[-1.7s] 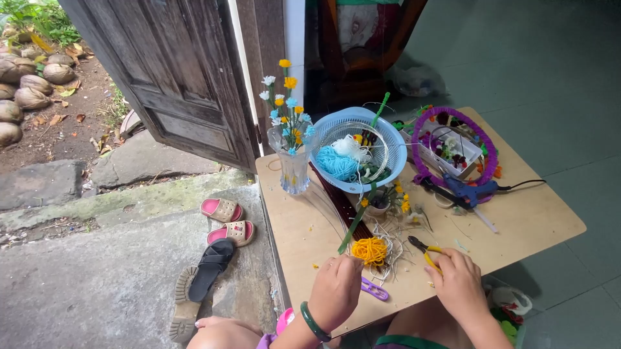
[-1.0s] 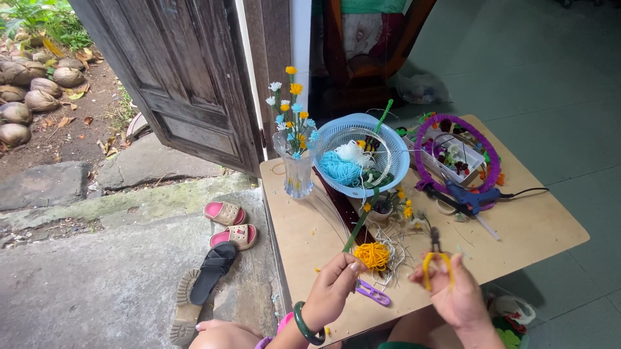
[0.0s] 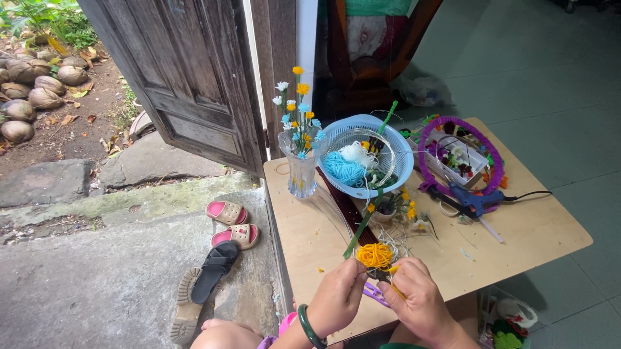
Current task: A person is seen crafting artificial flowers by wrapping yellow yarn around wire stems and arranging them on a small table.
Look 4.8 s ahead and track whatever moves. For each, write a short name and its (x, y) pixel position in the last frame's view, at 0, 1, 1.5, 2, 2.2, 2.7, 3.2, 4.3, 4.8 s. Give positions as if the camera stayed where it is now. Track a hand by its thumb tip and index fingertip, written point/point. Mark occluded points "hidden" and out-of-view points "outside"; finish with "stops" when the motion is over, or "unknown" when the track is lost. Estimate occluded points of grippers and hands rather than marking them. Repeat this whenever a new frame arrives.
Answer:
yellow-handled pliers: (388, 275) (386, 276) (384, 278) (380, 275) (386, 273) (403, 271) (411, 251) (402, 250) (384, 266)
small yellow yarn bundle: hidden hidden hidden hidden hidden (363, 265) (377, 265) (370, 263) (357, 265)
left hand: (362, 281)/(364, 277) (361, 285)/(363, 284) (366, 279)/(365, 283) (362, 279)/(367, 277) (362, 270)/(368, 272) (355, 260)/(360, 260) (364, 267)/(374, 260) (363, 268)/(367, 272) (345, 255)/(350, 258)
right hand: (381, 287)/(392, 294) (378, 289)/(391, 295) (380, 287)/(392, 298) (380, 284)/(389, 301) (386, 281)/(385, 294) (386, 275)/(381, 265) (389, 254)/(386, 253) (382, 252)/(376, 243) (366, 270)/(363, 270)

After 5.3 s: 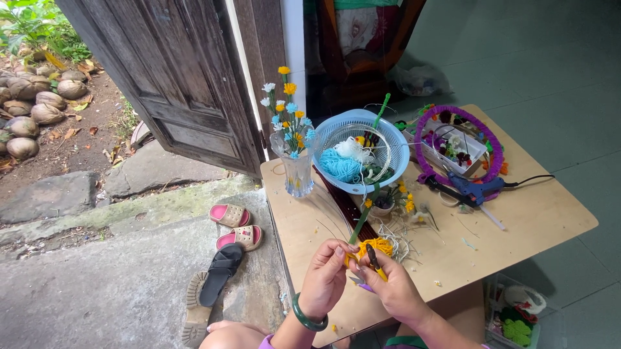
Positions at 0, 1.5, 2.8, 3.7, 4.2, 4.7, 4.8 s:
yellow-handled pliers: (376, 266) (369, 278) (377, 263) (452, 245) (457, 255) stops
small yellow yarn bundle: (350, 258) (352, 255) (353, 248) stops
left hand: (338, 250)/(347, 250) (341, 246)/(348, 243) (353, 253)/(351, 244) (340, 248)/(342, 240) (346, 249)/(348, 241) stops
right hand: (359, 270)/(357, 271) (359, 274)/(359, 266) (369, 277)/(354, 259) (437, 252)/(447, 245) (417, 260)/(422, 258) (427, 258)/(430, 259) (434, 259)/(435, 263)

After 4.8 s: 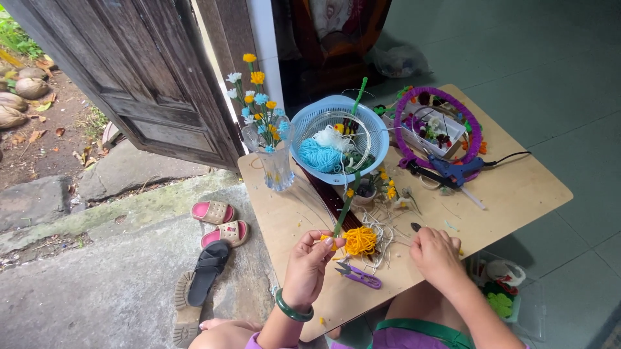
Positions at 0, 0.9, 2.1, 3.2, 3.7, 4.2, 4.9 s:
small yellow yarn bundle: (330, 241) (309, 235) (314, 235) (321, 240) stops
short thin wire: hidden (331, 257) (333, 240) (335, 243) stops
left hand: (327, 243)/(328, 234) (308, 236)/(307, 227) (313, 237)/(312, 227) (321, 239)/(319, 233) stops
right hand: (417, 244)/(418, 248) (337, 265)/(328, 262) (349, 245)/(337, 235) (347, 249)/(336, 237) (346, 246)/(336, 238) (339, 246)/(332, 240) (338, 247)/(328, 237)

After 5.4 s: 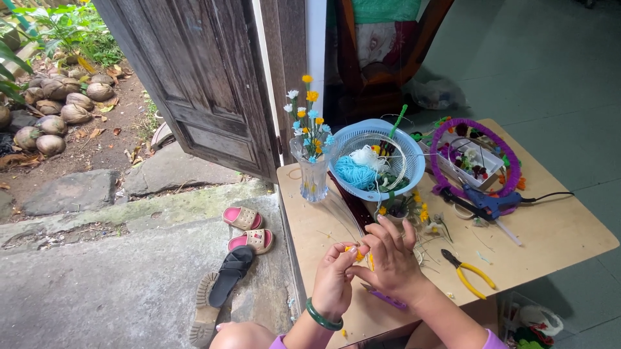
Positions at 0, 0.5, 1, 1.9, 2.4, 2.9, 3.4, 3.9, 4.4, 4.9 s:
small yellow yarn bundle: (355, 253) (358, 255) (351, 250) (349, 248) (349, 250) (349, 250) (350, 250) (361, 251) (370, 260) (377, 260)
left hand: (351, 252)/(352, 245) (356, 255)/(357, 248) (348, 250)/(345, 243) (346, 248)/(341, 241) (346, 248)/(342, 241) (345, 248)/(342, 241) (345, 248)/(342, 242) (343, 248)/(351, 242) (354, 257)/(358, 243) (372, 276)/(375, 256)
right hand: (345, 269)/(364, 236) (351, 265)/(367, 243) (349, 259)/(367, 240) (358, 258)/(363, 258) (357, 258)/(359, 248) (358, 258)/(359, 256) (360, 258)/(359, 257) (373, 257)/(370, 252) (381, 261)/(374, 258) (383, 270)/(378, 266)

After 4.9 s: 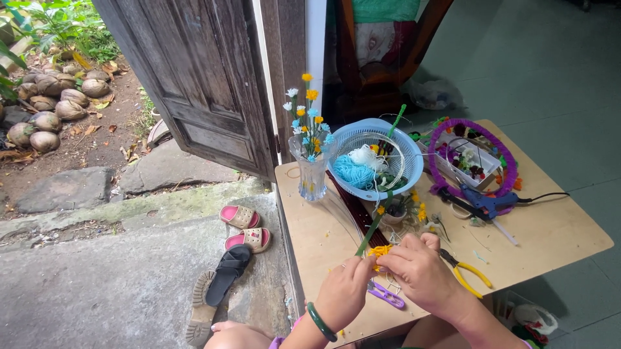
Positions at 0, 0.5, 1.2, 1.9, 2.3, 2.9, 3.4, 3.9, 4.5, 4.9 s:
yellow-handled pliers: (462, 269) (462, 269) (458, 268) (471, 273) (397, 272) (389, 271) (389, 271) (392, 281) stops
left hand: (371, 276)/(374, 256) (374, 276)/(376, 268) (375, 276)/(378, 268) (362, 262)/(370, 268) (370, 268)/(375, 271) (371, 277)/(373, 269) (370, 275)/(372, 274) (372, 287)/(375, 292) (371, 285)/(374, 288) (373, 279)/(379, 282)
right hand: (382, 270)/(378, 266) (389, 270)/(385, 270) (454, 275)/(467, 271) (470, 281)/(477, 280) (400, 281)/(408, 297) (389, 281)/(404, 297) (392, 280)/(401, 301) (387, 295)/(396, 301) (386, 292)/(401, 300) (387, 287)/(397, 299)

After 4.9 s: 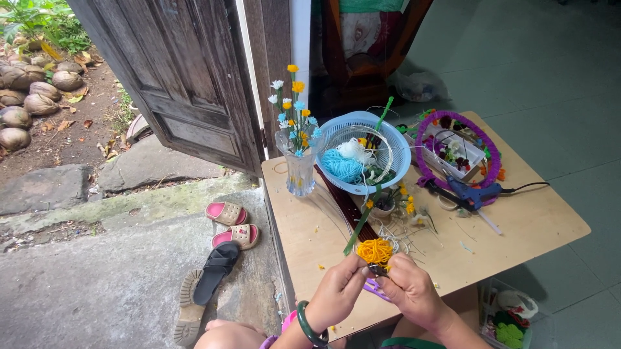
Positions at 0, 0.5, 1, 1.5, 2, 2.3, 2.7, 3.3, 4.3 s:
yellow-handled pliers: (381, 271) (380, 272) (380, 272) (377, 274) (379, 275) (377, 275) (384, 269) (451, 254) (453, 253)
short thin wire: hidden hidden hidden hidden hidden (387, 279) hidden hidden (378, 263)
left hand: (364, 274)/(370, 276) (360, 271)/(362, 276) (361, 273)/(363, 276) (360, 278)/(361, 277) (360, 277)/(363, 278) (360, 275)/(363, 278) (358, 264)/(362, 267) (344, 255)/(350, 261) (359, 264)/(360, 262)
right hand: (378, 281)/(387, 292) (378, 284)/(391, 295) (375, 284)/(386, 296) (373, 285)/(383, 295) (372, 287)/(386, 298) (372, 285)/(379, 297) (380, 281)/(383, 290) (445, 262)/(458, 270) (369, 277)/(365, 242)

